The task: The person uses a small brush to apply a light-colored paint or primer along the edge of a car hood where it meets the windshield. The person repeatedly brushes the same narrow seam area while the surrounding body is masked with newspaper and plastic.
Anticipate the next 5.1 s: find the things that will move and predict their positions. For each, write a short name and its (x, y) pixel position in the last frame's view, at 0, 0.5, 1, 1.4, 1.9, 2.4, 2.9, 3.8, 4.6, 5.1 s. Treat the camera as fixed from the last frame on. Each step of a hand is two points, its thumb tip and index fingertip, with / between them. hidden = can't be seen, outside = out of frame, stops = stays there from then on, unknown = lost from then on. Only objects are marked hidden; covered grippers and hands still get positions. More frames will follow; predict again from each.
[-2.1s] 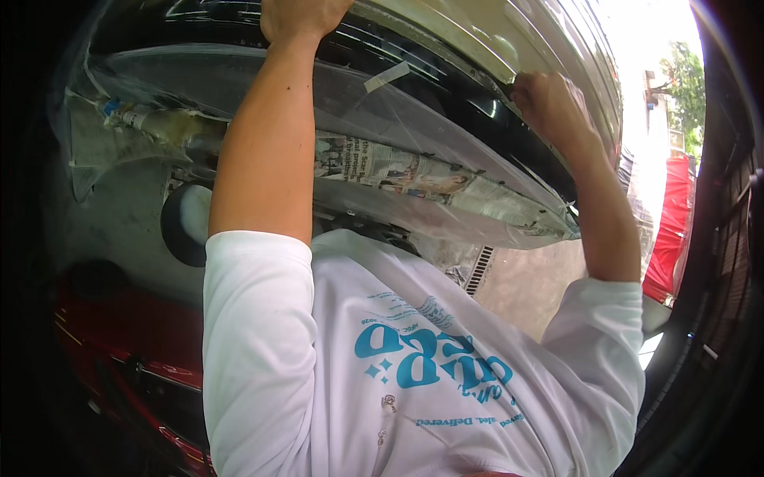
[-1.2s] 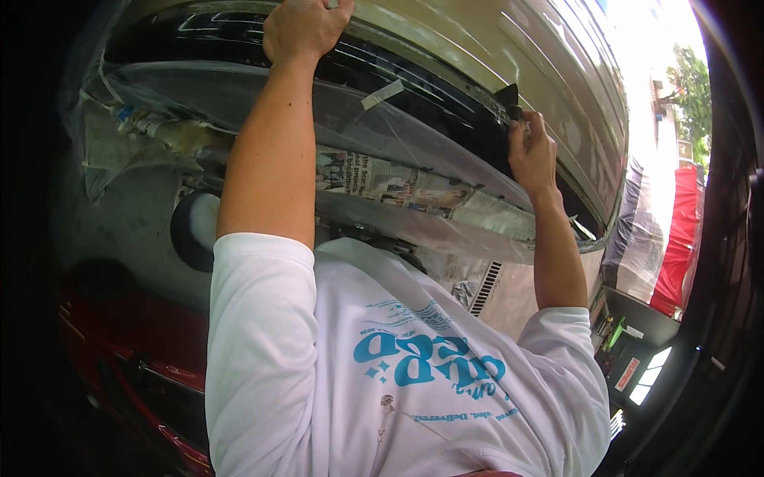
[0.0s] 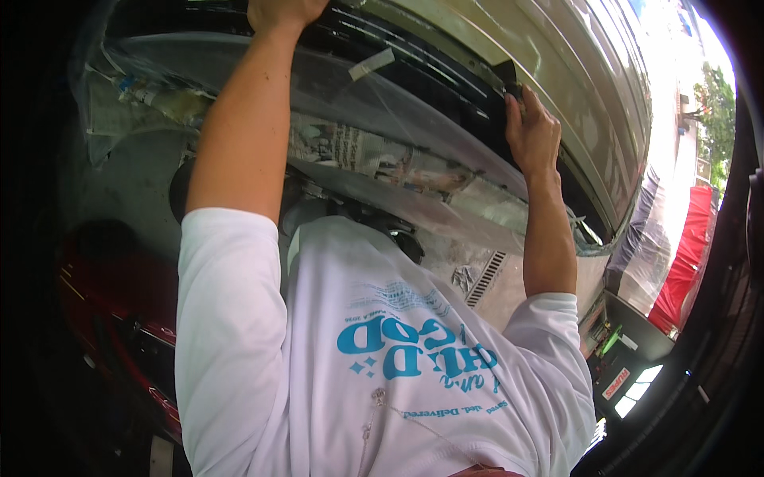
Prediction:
putty knife scraper with dark blade: (512, 86) (517, 93) (516, 92) (525, 118) (511, 91) (516, 93) (521, 74) (515, 85) (519, 88) (512, 90)
right hand: (509, 98)/(521, 86) (512, 99)/(525, 89) (514, 103)/(528, 94) (522, 127)/(530, 111) (518, 102)/(520, 96) (519, 104)/(523, 98) (525, 74)/(531, 74) (525, 89)/(530, 85) (531, 90)/(534, 85) (517, 98)/(527, 97)

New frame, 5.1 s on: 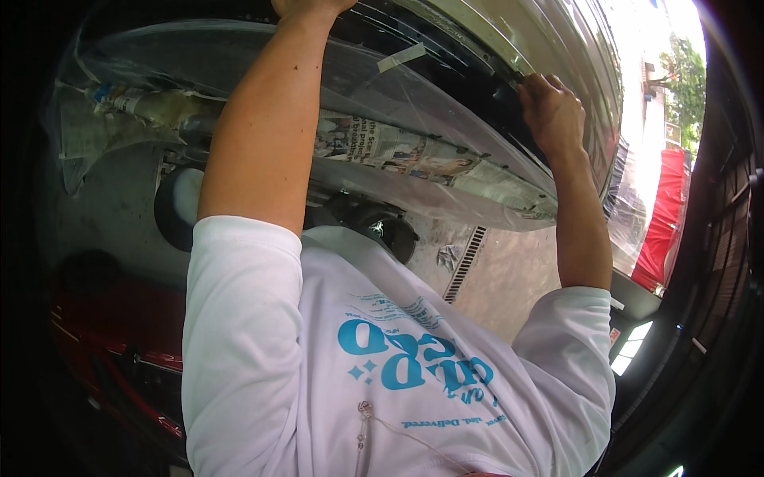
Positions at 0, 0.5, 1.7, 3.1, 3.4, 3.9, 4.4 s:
right hand: (522, 88)/(531, 86) (520, 83)/(527, 80) (529, 81)/(535, 76) (517, 80)/(527, 80) (520, 70)/(528, 68) (523, 73)/(530, 70) (513, 77)/(526, 75)

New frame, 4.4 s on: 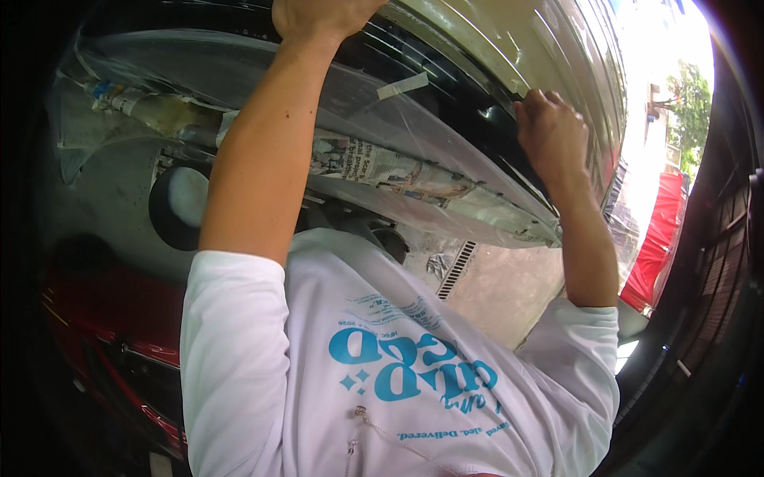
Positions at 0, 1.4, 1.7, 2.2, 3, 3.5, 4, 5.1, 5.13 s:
right hand: (517, 107)/(531, 104) (532, 89)/(541, 89) (522, 99)/(534, 102) (531, 93)/(540, 93) (527, 94)/(538, 96) (531, 84)/(540, 83) (529, 91)/(542, 93) (525, 102)/(536, 97) (526, 102)/(537, 97)

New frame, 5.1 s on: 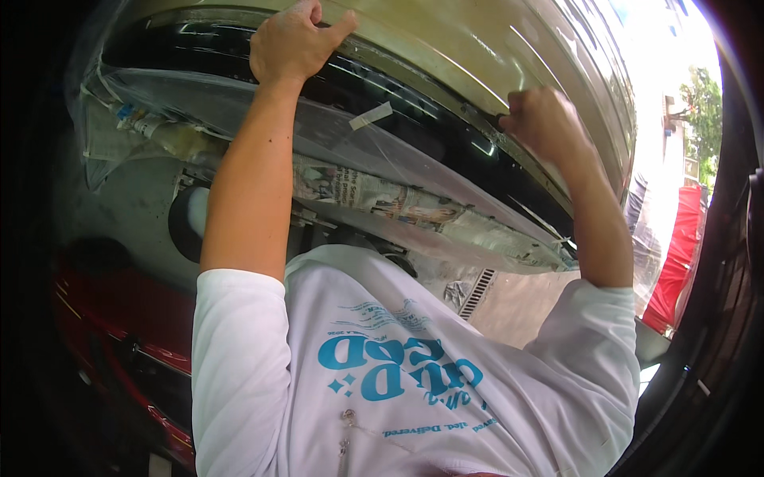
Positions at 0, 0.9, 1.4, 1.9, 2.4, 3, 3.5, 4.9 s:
putty knife scraper with dark blade: (499, 120) (510, 117) (506, 116) (495, 102) (493, 107) (532, 137) (517, 236) hidden
left hand: (354, 18)/(309, 26) (358, 12)/(316, 19) (356, 12)/(314, 19) (352, 14)/(311, 21) (357, 14)/(313, 23) (354, 17)/(315, 26) (345, 14)/(311, 23) (354, 22)/(342, 22)
right hand: (506, 120)/(518, 115) (516, 113)/(528, 112) (509, 108)/(521, 107) (499, 97)/(513, 93) (496, 113)/(511, 112) (536, 140)/(545, 143) (526, 248)/(518, 239) (518, 231)/(509, 221)

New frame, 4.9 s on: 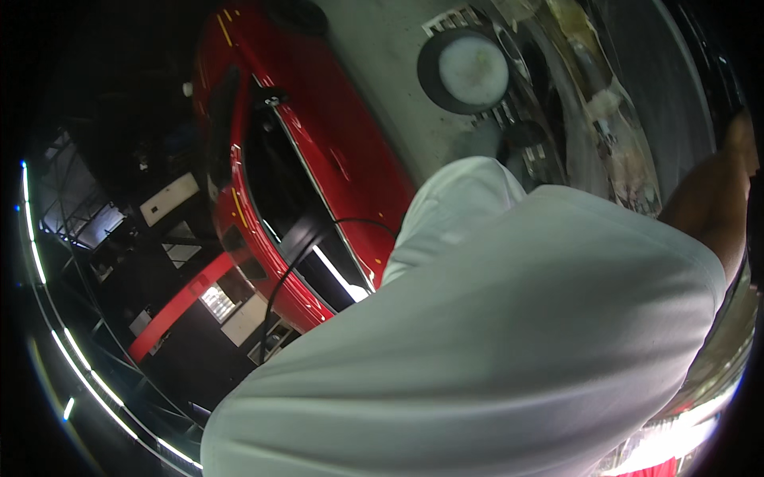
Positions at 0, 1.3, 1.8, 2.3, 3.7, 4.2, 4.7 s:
putty knife scraper with dark blade: hidden (621, 388) (621, 387) (617, 378) (689, 346) (721, 322) (726, 312)
right hand: (659, 363)/(662, 351) (611, 396)/(617, 388) (613, 395)/(618, 386) (609, 386)/(614, 378) (669, 358)/(680, 350) (718, 330)/(723, 331) (722, 317)/(724, 322)

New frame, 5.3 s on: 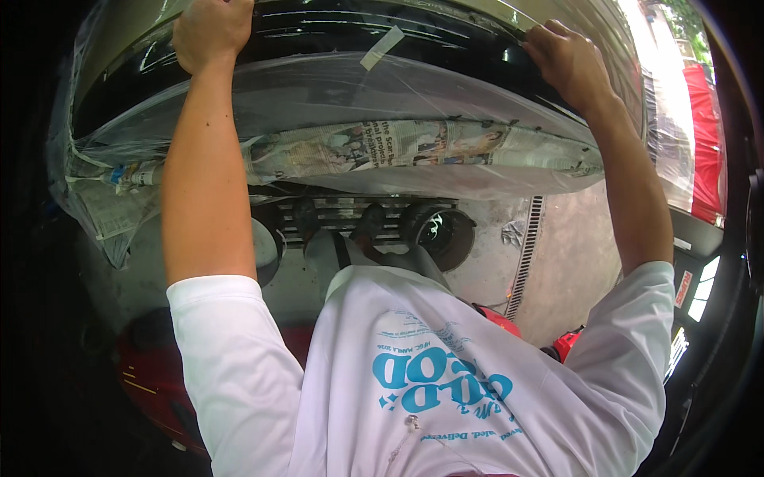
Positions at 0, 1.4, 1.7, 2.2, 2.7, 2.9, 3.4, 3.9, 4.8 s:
putty knife scraper with dark blade: (522, 36) (515, 31) (508, 27) (515, 33) (511, 31) (508, 26) (516, 29) (512, 23) (509, 13)
right hand: (529, 43)/(535, 39) (519, 38)/(528, 35) (515, 33)/(523, 28) (522, 37)/(531, 36) (515, 38)/(528, 39) (511, 33)/(522, 30) (523, 35)/(531, 33) (521, 19)/(528, 15) outside

